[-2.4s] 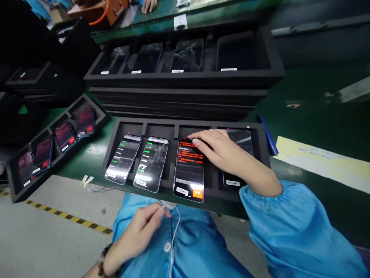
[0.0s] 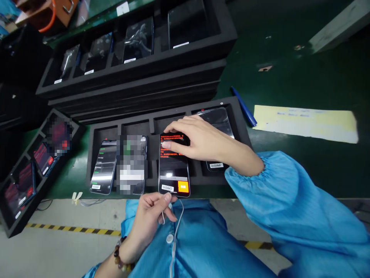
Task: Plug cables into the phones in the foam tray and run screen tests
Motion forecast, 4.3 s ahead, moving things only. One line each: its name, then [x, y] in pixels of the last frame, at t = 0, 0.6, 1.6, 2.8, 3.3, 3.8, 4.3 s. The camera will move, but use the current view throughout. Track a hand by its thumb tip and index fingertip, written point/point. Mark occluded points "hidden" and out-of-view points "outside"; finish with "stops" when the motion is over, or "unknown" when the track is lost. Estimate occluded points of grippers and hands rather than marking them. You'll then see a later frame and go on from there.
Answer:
white earphone cable: [179, 220] [169, 223] [168, 224] [165, 225] [168, 221] [168, 226] [174, 230]
left hand: [171, 192]/[172, 215] [172, 194]/[182, 207] [173, 196]/[182, 213] [169, 194]/[184, 211] [168, 190]/[182, 204] [172, 193]/[186, 205] [172, 191]/[182, 211]
right hand: [162, 144]/[165, 137] [168, 176]/[159, 141] [167, 141]/[163, 138] [166, 145]/[161, 141] [163, 165]/[155, 141] [164, 179]/[153, 144] [171, 157]/[162, 138]

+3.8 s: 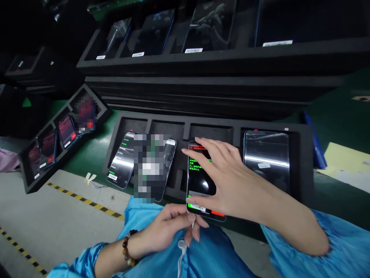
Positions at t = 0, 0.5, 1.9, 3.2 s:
white earphone cable: [184, 247] [189, 253] [156, 230] [177, 250]
smartphone with white label: [206, 181] [206, 180] [193, 178] [204, 177]
left hand: [198, 215]/[206, 229] [198, 212]/[201, 234] [106, 169]/[118, 160] [199, 216]/[212, 224]
right hand: [187, 193]/[184, 152] [203, 173]/[197, 147] [191, 168]/[178, 151] [204, 158]/[201, 143]

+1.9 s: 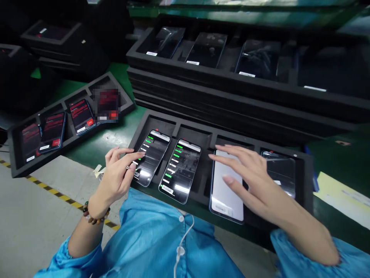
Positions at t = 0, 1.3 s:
white earphone cable: [186, 234] [203, 256]
left hand: [131, 163]/[142, 156] [230, 223]/[230, 232]
right hand: [225, 176]/[211, 158] [234, 168]/[229, 154]

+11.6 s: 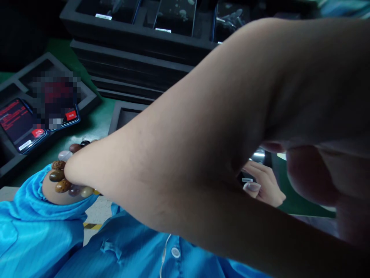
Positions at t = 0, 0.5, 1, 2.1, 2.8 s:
white earphone cable: hidden hidden outside [210, 247] [199, 246]
smartphone with white label: hidden hidden [260, 226] [235, 179] [219, 178]
right hand: [250, 179]/[235, 166] [257, 187]/[239, 170] [289, 211]/[230, 184] [227, 131]/[208, 131] [175, 137]/[167, 134]

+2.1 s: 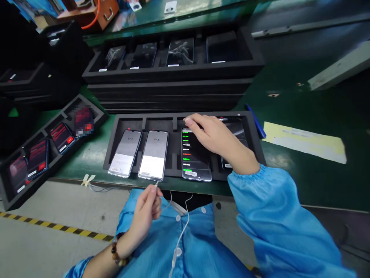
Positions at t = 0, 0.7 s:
white earphone cable: [186, 220] [177, 220]
left hand: [158, 186]/[160, 197] [141, 183]/[151, 190]
right hand: [185, 120]/[182, 126] [153, 132]/[153, 133]

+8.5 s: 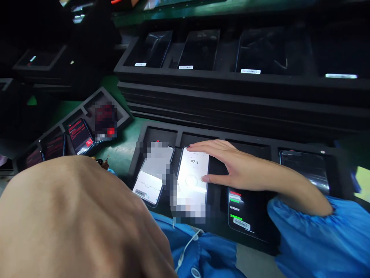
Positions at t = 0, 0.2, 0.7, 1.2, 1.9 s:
white earphone cable: hidden hidden hidden [219, 271] outside
right hand: [200, 179]/[185, 151] [199, 178]/[185, 151] [195, 175]/[184, 149] [193, 210]/[179, 150] [189, 182]/[183, 147]

